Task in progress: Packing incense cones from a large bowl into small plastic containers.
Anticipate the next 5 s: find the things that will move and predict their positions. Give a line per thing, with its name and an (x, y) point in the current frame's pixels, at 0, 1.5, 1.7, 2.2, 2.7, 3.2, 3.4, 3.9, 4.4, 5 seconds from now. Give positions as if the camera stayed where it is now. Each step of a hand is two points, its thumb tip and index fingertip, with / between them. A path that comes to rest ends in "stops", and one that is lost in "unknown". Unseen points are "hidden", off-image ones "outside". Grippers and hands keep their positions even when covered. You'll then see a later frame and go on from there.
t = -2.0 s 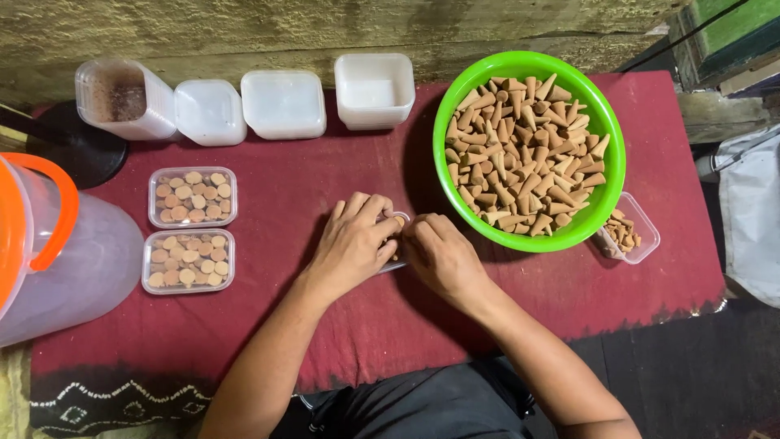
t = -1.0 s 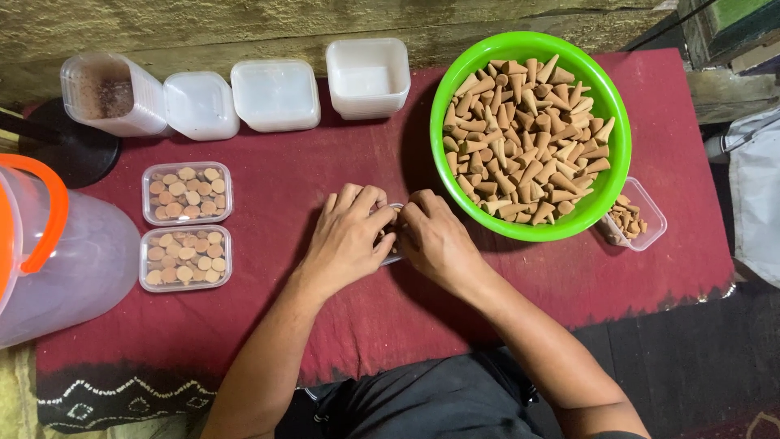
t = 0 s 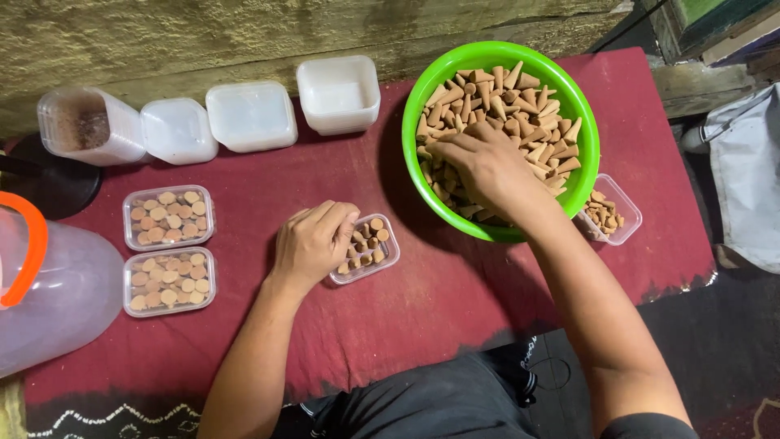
left hand: (350, 216)/(353, 218) (381, 258)/(378, 244) (385, 254)/(383, 248) (391, 255)/(389, 253) (387, 258)/(391, 246) (393, 257)/(392, 255) (394, 260)/(394, 257) (393, 264)/(392, 262) (391, 266)/(388, 262) (366, 257)/(353, 277)
right hand: (448, 161)/(437, 150) (391, 256)/(390, 245) (393, 254)/(389, 234) (403, 250)/(398, 218) (478, 158)/(482, 144) (423, 225)/(423, 222) (401, 249)/(401, 242) (394, 251)/(396, 248) (401, 256)/(401, 256) (432, 248)/(430, 248)

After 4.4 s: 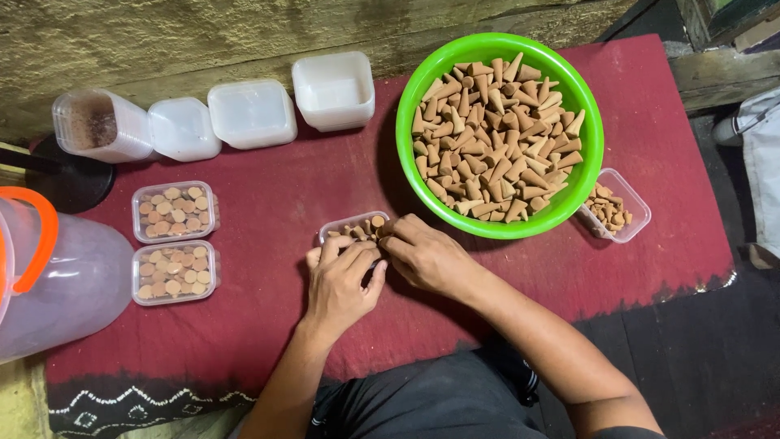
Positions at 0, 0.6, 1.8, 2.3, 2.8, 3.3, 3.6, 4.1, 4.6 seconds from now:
tan incense cone: hidden hidden (407, 179) (319, 221) (309, 243) (321, 240) (304, 241) (294, 250) (307, 241)
left hand: (382, 261)/(378, 257) (356, 253)/(344, 271) (397, 191)/(412, 176) (311, 226)/(325, 201) (301, 250)/(305, 229) (316, 257)/(311, 243) (299, 253)/(310, 226) (304, 249)/(303, 236) (315, 248)/(312, 230)
right hand: (392, 252)/(390, 251) (420, 244)/(419, 244) (517, 180)/(514, 177) (430, 183)/(427, 162) (432, 142)/(436, 137) (414, 148)/(424, 148) (411, 144)/(426, 143) (454, 111)/(443, 111) (388, 228)/(362, 204)

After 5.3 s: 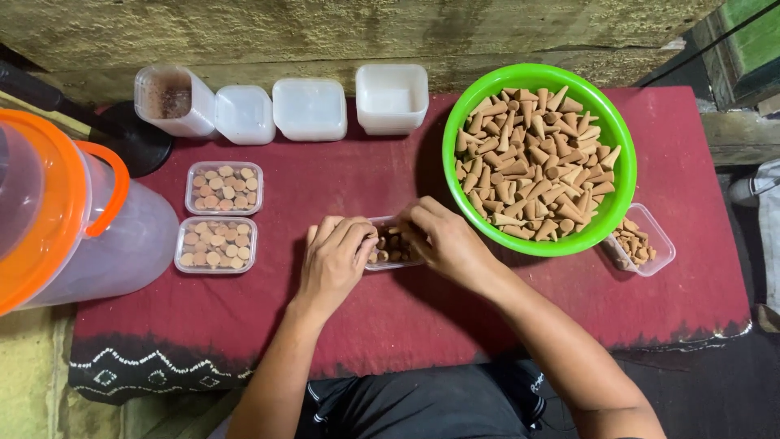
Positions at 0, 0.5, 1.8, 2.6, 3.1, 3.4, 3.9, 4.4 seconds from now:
left hand: (375, 238)/(373, 234) (373, 238)/(373, 235) (493, 151)/(498, 135) (490, 185)/(498, 165) (514, 131)/(525, 114) (513, 129)/(511, 126) (526, 131)/(527, 119) (424, 175)/(434, 163)
right hand: (398, 234)/(397, 221) (387, 239)/(395, 237) (592, 158)/(614, 130) (509, 211)/(516, 173) (539, 134)/(548, 126) (586, 157)/(594, 143) (603, 154)/(603, 140) (591, 167)/(602, 153)

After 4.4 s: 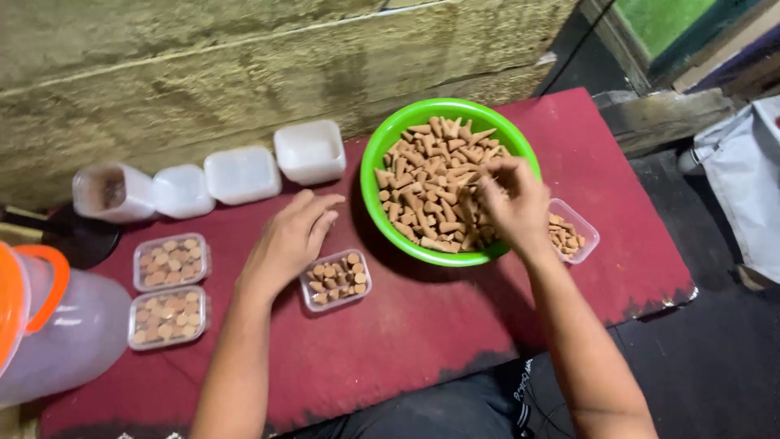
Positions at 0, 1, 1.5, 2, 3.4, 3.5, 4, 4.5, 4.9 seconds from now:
left hand: (334, 215)/(343, 203) (316, 299)/(313, 290) (314, 289)/(311, 288) (365, 236)/(357, 237) (446, 215)/(443, 205) (421, 216)/(428, 202) (326, 291)/(328, 279) (333, 293)/(332, 289) (324, 290)/(326, 286)
right hand: (485, 178)/(489, 165) (348, 267)/(351, 262) (356, 279)/(354, 274) (502, 197)/(501, 197) (497, 191)/(503, 174) (487, 199)/(491, 185) (354, 285)/(357, 277) (346, 286)/(347, 282) (347, 284)/(349, 282)

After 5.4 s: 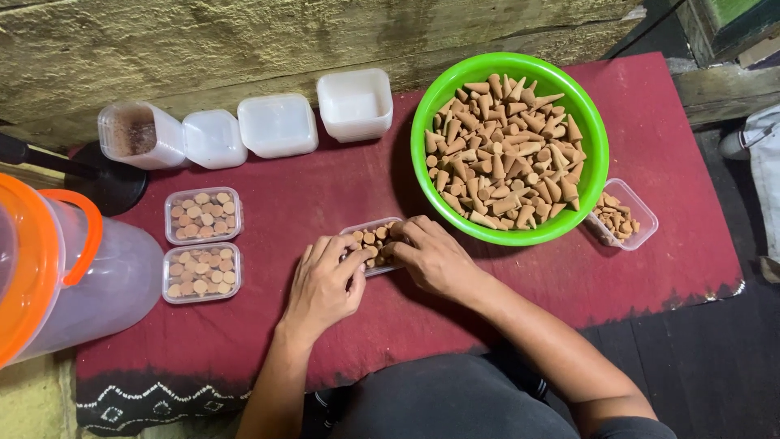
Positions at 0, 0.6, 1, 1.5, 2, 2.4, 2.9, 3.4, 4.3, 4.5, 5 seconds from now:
left hand: (357, 266)/(368, 257) (363, 269)/(372, 257) (371, 267)/(378, 256) (376, 270)/(386, 251) (371, 274)/(386, 254) (371, 277)/(386, 259) (373, 275)/(384, 255) (377, 277)/(386, 260) (372, 272)/(376, 254) (372, 273)/(378, 253) (373, 272)/(384, 251)
right hand: (394, 251)/(390, 251) (401, 246)/(393, 246) (411, 248)/(404, 252) (411, 255)/(399, 255) (397, 259)/(393, 248) (398, 258)/(391, 247) (401, 258)/(398, 249) (400, 257)/(399, 250) (390, 246)/(394, 249) stops

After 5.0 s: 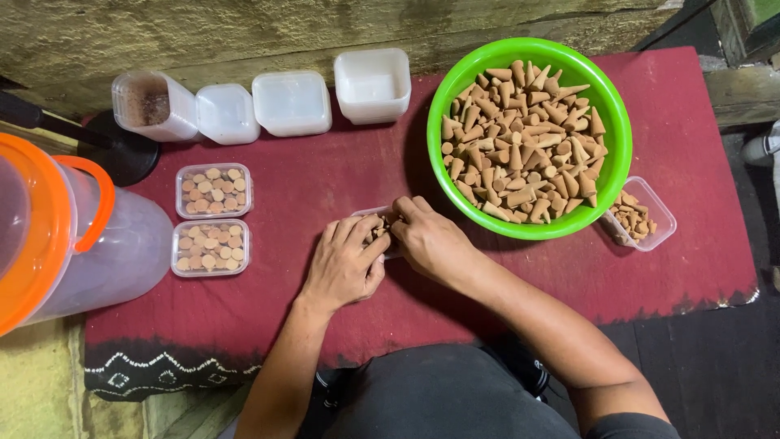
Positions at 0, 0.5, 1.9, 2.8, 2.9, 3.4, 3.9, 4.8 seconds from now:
left hand: (379, 257)/(391, 236) (377, 257)/(388, 239) (387, 256)/(394, 232) (375, 248)/(381, 233) (372, 247)/(375, 237) (323, 228)/(348, 218) (484, 175)/(495, 162) (472, 105)/(477, 89)
right hand: (402, 233)/(406, 237) (399, 236)/(402, 233) (398, 237)/(405, 229) (412, 238)/(408, 234) (425, 244)/(420, 239) (570, 172)/(572, 159) (574, 172)/(570, 161) (565, 164)/(574, 142)

